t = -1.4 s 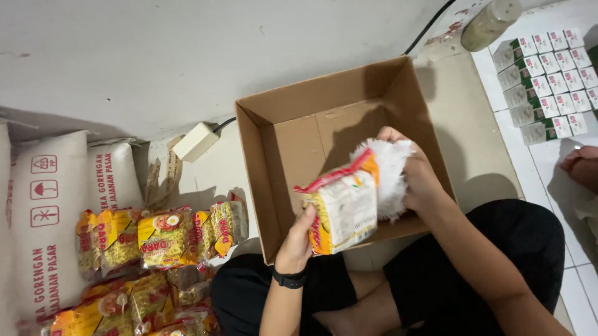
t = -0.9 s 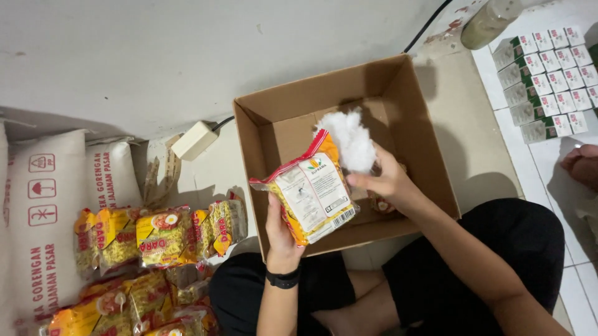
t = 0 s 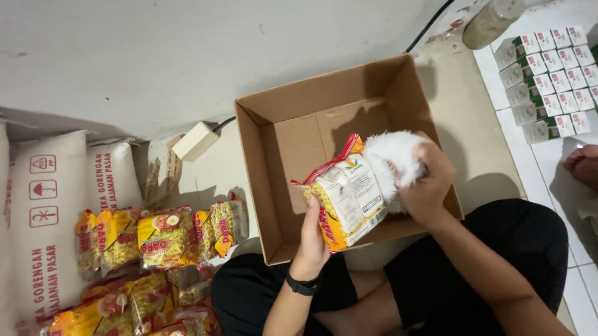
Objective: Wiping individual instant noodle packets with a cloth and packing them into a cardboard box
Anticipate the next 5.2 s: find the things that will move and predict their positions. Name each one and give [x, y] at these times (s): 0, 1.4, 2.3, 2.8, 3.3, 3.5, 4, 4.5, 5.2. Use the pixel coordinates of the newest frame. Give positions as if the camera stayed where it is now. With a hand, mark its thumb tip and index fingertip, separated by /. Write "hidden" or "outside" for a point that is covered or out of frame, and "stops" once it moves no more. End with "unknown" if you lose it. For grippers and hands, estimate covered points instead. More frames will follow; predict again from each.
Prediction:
yellow and red noodle packet: [344, 198] [337, 187] [334, 182] [327, 183] [324, 184] [317, 181] [315, 177] [311, 178] [310, 181]
fluffy white cloth: [394, 165] [351, 216] [348, 231] [349, 219] [355, 202] [350, 210] [345, 219] [337, 232] [352, 191]
left hand: [307, 194]/[332, 180] [308, 187]/[329, 175] [315, 193]/[313, 177] [309, 189]/[302, 173] [306, 191]/[300, 172] [287, 189]/[297, 168] [282, 193]/[296, 171] [279, 198]/[291, 173] [282, 194]/[295, 172]
right hand: [384, 158]/[406, 159] [348, 224]/[346, 221] [346, 233]/[341, 226] [349, 238]/[342, 221] [351, 210]/[353, 201] [343, 216]/[343, 209] [337, 226]/[344, 220] [332, 242]/[333, 232] [348, 205]/[347, 190]

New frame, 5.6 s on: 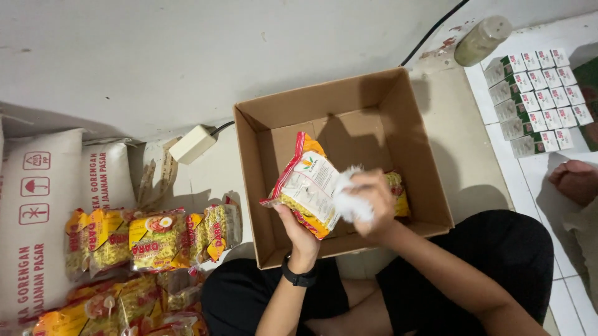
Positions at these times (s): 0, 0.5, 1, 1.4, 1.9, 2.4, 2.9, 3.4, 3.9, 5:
yellow and red noodle packet: [307, 188] [305, 183] [314, 189] [309, 188] [308, 182] [305, 181] [306, 182] [313, 185] [311, 182] [299, 177]
fluffy white cloth: [351, 196] [351, 195] [347, 217] [346, 206] [337, 218] [333, 223] [329, 231] [333, 226] [334, 220] [349, 190]
left hand: [273, 203]/[286, 178] [267, 201]/[283, 176] [273, 205]/[293, 180] [277, 208]/[288, 185] [274, 202]/[284, 177] [272, 201]/[280, 176] [270, 204]/[282, 178] [272, 195]/[291, 173] [265, 184]/[292, 165] [257, 184]/[291, 167]
right hand: [348, 218]/[346, 194] [344, 204]/[345, 194] [334, 228]/[338, 219] [334, 217]/[339, 205] [329, 223]/[330, 213] [324, 234]/[326, 217] [325, 234]/[321, 231] [329, 233]/[322, 224] [332, 235]/[322, 222] [335, 198]/[339, 194]

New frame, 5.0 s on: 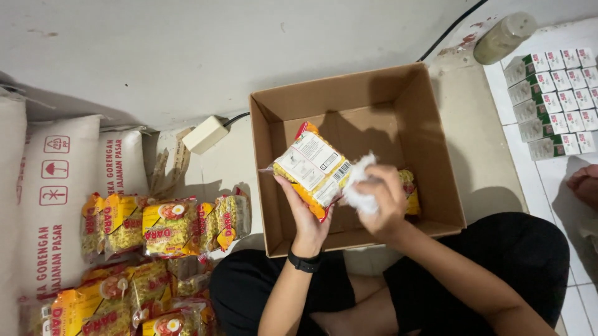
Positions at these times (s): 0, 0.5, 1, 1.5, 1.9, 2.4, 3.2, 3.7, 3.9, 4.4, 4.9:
yellow and red noodle packet: [312, 170] [310, 172] [311, 176] [309, 175] [309, 175] [311, 168] [314, 170] [314, 172] [318, 178] [324, 183] [349, 186]
fluffy white cloth: [362, 185] [356, 202] [353, 219] [341, 232] [348, 223] [341, 224] [340, 225] [348, 226] [376, 192] [371, 190] [375, 222]
left hand: [270, 175]/[304, 160] [267, 187]/[292, 166] [271, 195]/[294, 174] [273, 193]/[289, 175] [270, 194]/[288, 170] [270, 187]/[291, 167] [271, 188]/[298, 166] [274, 192]/[298, 172] [280, 199]/[301, 173] [305, 216]/[322, 182] [346, 220]/[346, 203]
right hand: [348, 193]/[351, 189] [345, 204]/[352, 197] [342, 221]/[348, 217] [346, 250]/[341, 237] [343, 228]/[342, 221] [336, 228]/[340, 214] [333, 229]/[337, 226] [336, 234]/[341, 224] [364, 195]/[369, 190] [369, 214]/[355, 187] [366, 223]/[372, 212]

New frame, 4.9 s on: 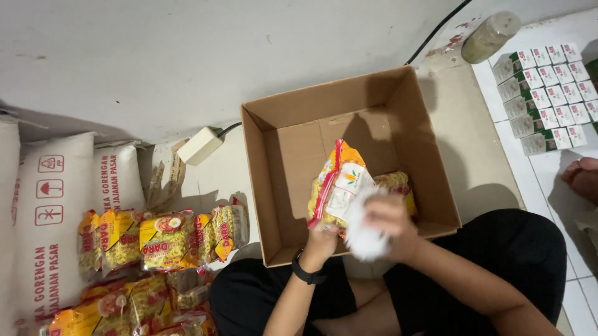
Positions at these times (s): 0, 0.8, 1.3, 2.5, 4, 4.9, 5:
yellow and red noodle packet: [342, 189] [362, 205] [353, 199] [354, 208] [354, 207] [352, 196] [349, 199]
fluffy white cloth: [366, 225] [384, 232] [371, 244] [387, 197] [386, 219] [369, 236] [373, 219]
left hand: [341, 223]/[340, 206] [374, 249]/[353, 182] [362, 243]/[344, 183] [359, 254]/[348, 186] [359, 256]/[350, 188] [352, 245]/[345, 184] [353, 243]/[343, 183]
right hand: [358, 226]/[363, 214] [378, 230]/[373, 233] [353, 256]/[360, 251] [367, 212]/[370, 203] [361, 223]/[363, 222] [359, 232]/[362, 236] [361, 218]/[365, 218]

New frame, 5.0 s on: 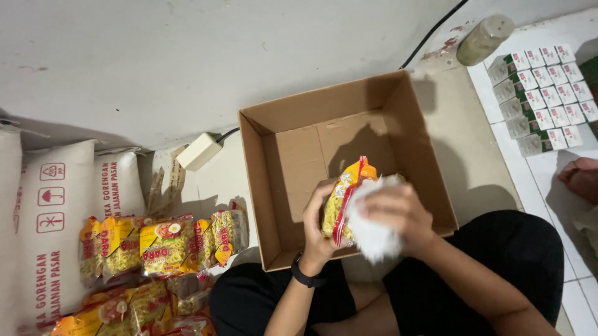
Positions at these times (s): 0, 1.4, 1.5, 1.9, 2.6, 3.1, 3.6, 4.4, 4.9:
fluffy white cloth: [374, 220] [381, 215] [391, 193] [386, 202] [372, 227] [376, 220] [375, 221] [374, 207] [377, 192]
left hand: [353, 244]/[344, 186] [360, 251]/[352, 191] [359, 251]/[352, 192] [361, 249]/[350, 191] [349, 228]/[345, 183] [357, 229]/[348, 181] [356, 232]/[347, 184] [356, 227]/[346, 183] [358, 219]/[345, 179]
right hand: [361, 220]/[366, 220] [365, 221]/[363, 214] [368, 200]/[370, 192] [369, 209]/[372, 205] [361, 232]/[364, 223] [358, 228]/[362, 218] [357, 239]/[355, 221] [357, 214]/[354, 208] [358, 195]/[356, 187]

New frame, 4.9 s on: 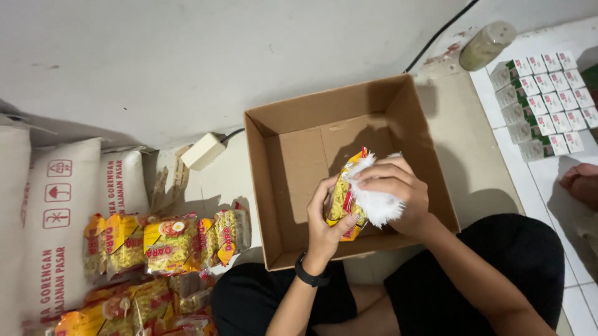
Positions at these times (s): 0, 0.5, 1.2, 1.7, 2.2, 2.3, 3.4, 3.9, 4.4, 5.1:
yellow and red noodle packet: [349, 194] [350, 190] [350, 188] [343, 191] [325, 182] [330, 179] [327, 180] [319, 176] [313, 177] [330, 174]
fluffy white cloth: [377, 190] [375, 182] [373, 212] [372, 195] [350, 184] [356, 203] [358, 204] [349, 216] [346, 209] [369, 189]
left hand: [359, 218]/[345, 178] [360, 210]/[345, 173] [351, 216]/[342, 172] [348, 218]/[338, 175] [313, 193]/[310, 178] [318, 194]/[318, 179] [295, 186]/[314, 172] [294, 181]/[311, 165] [280, 182]/[296, 168] [291, 180]/[300, 169]
right hand: [359, 194]/[356, 186] [357, 188]/[360, 179] [361, 219]/[356, 209] [361, 193]/[356, 192] [365, 229]/[332, 179] [355, 242]/[329, 197] [355, 252]/[318, 211] [332, 246]/[319, 226] [328, 224]/[318, 215] [359, 178]/[352, 159]

